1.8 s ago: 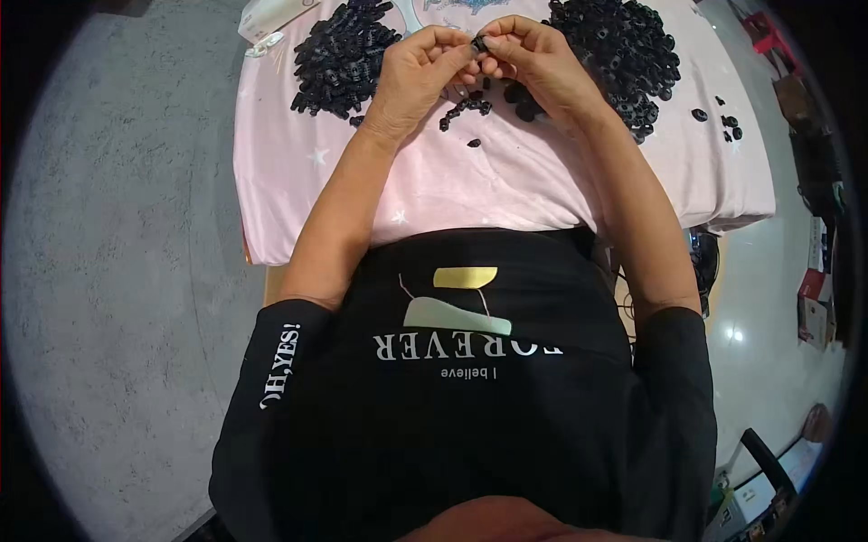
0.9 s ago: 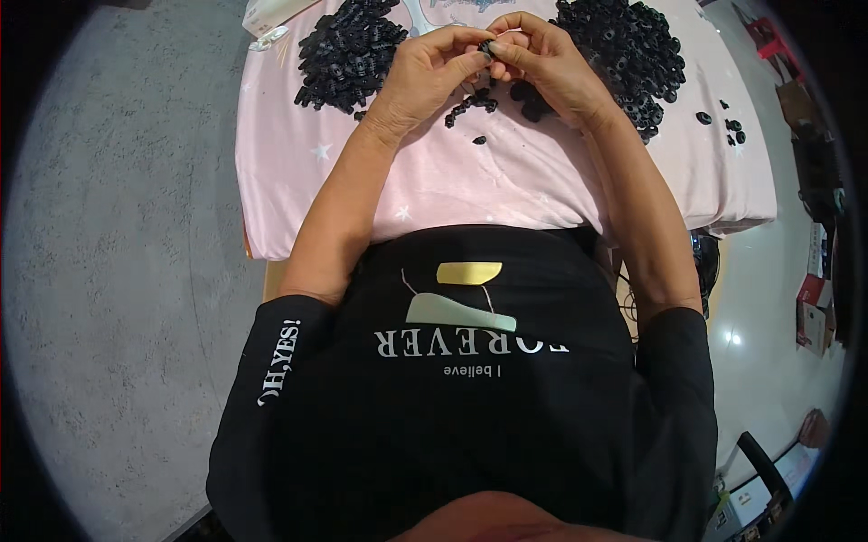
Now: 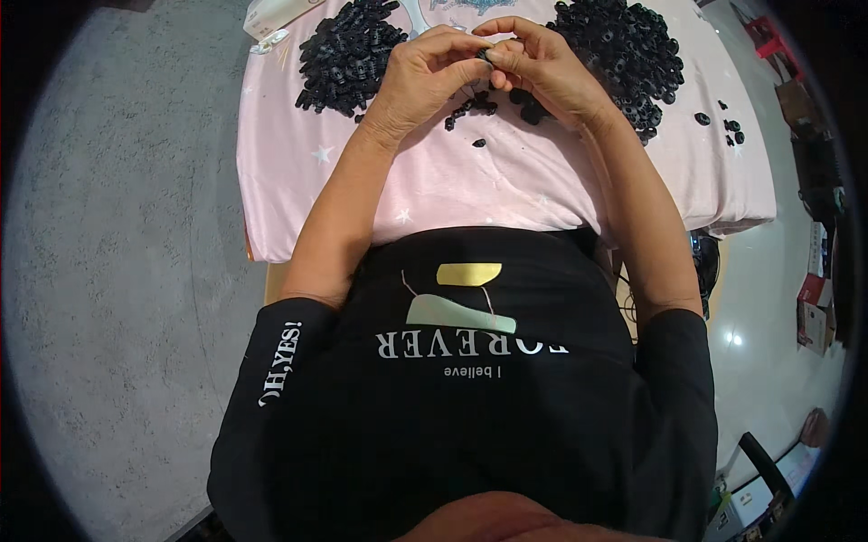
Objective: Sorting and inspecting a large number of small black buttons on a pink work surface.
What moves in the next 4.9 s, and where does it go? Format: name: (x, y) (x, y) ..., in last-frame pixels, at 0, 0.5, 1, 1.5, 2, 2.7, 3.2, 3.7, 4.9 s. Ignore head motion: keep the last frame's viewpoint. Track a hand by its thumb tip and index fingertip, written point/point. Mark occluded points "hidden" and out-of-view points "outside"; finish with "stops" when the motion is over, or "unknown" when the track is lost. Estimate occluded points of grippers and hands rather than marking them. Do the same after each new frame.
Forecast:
black oval button: (484, 56) (485, 54) (484, 55) (375, 38) hidden hidden hidden hidden hidden
black oval button: hidden hidden hidden hidden hidden (514, 48) (507, 34) (488, 45) (485, 48)
tiny black insert: hidden hidden hidden (487, 66) (487, 66) (483, 71) (481, 71) (478, 48) hidden
left hand: (486, 68)/(495, 49) (484, 67)/(489, 44) (491, 73)/(496, 44) (400, 31)/(380, 21) (387, 31)/(381, 18) (477, 74)/(481, 63) (474, 75)/(476, 65) (476, 57)/(479, 42) (473, 53)/(476, 44)
right hand: (487, 50)/(473, 34) (490, 50)/(478, 36) (491, 48)/(475, 30) (524, 23)/(516, 20) (524, 44)/(521, 34) (517, 48)/(513, 38) (516, 32)/(508, 26) (498, 40)/(486, 29) (494, 44)/(482, 40)

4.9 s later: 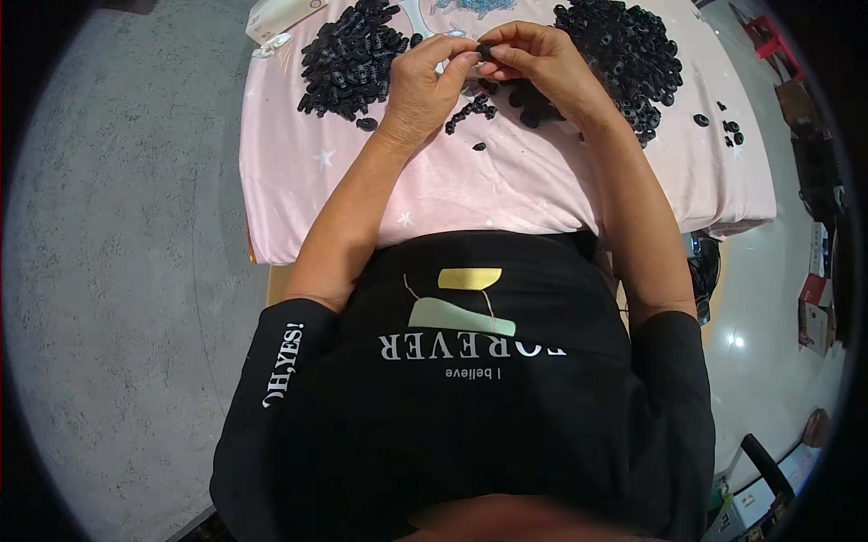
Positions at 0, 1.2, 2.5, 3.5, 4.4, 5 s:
left hand: (472, 57)/(475, 48) (447, 50)/(449, 43) (446, 62)/(443, 54) (450, 65)/(455, 58) (453, 59)/(452, 53) (459, 57)/(459, 51)

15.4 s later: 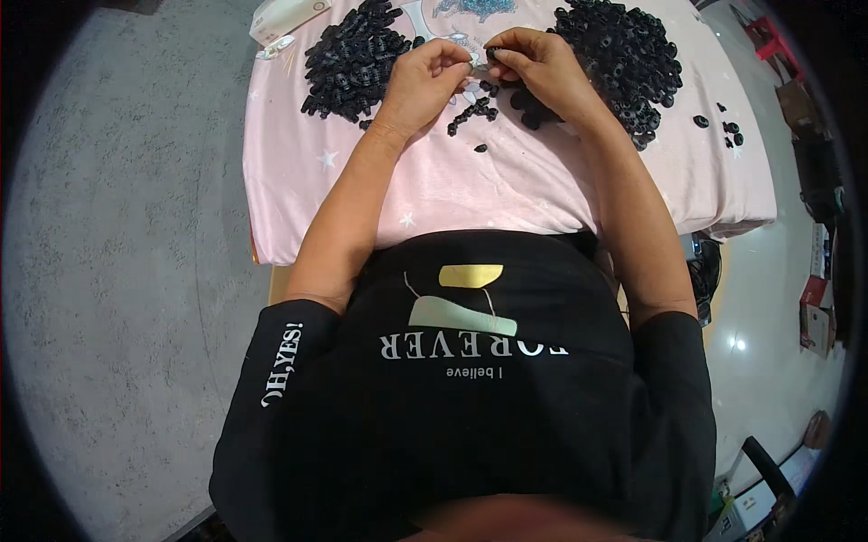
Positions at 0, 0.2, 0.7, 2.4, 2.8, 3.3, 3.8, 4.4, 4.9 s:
black oval button: (491, 53) (488, 53) (486, 56) (483, 58) (487, 53) (505, 35) (502, 33) (501, 33) (496, 41)
left hand: (469, 69)/(471, 62) (470, 65)/(473, 57) (465, 61)/(469, 56) (475, 61)/(473, 57) (476, 60)/(480, 56) (476, 77)/(476, 73) (477, 86)/(480, 78) (476, 84)/(479, 77) (470, 74)/(476, 66)

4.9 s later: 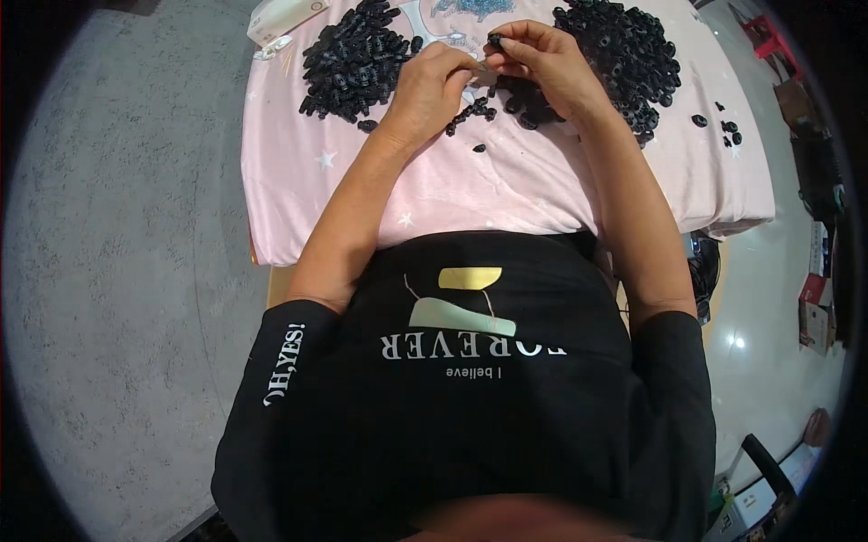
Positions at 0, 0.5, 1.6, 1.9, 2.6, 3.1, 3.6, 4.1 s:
black oval button: (495, 41) (490, 45) (487, 44) (486, 50) (484, 56) stops
right hand: (503, 39)/(492, 35) (500, 43)/(488, 39) (500, 44)/(488, 40) (494, 50)/(482, 45) (489, 55)/(478, 53) (489, 58)/(479, 56) unknown

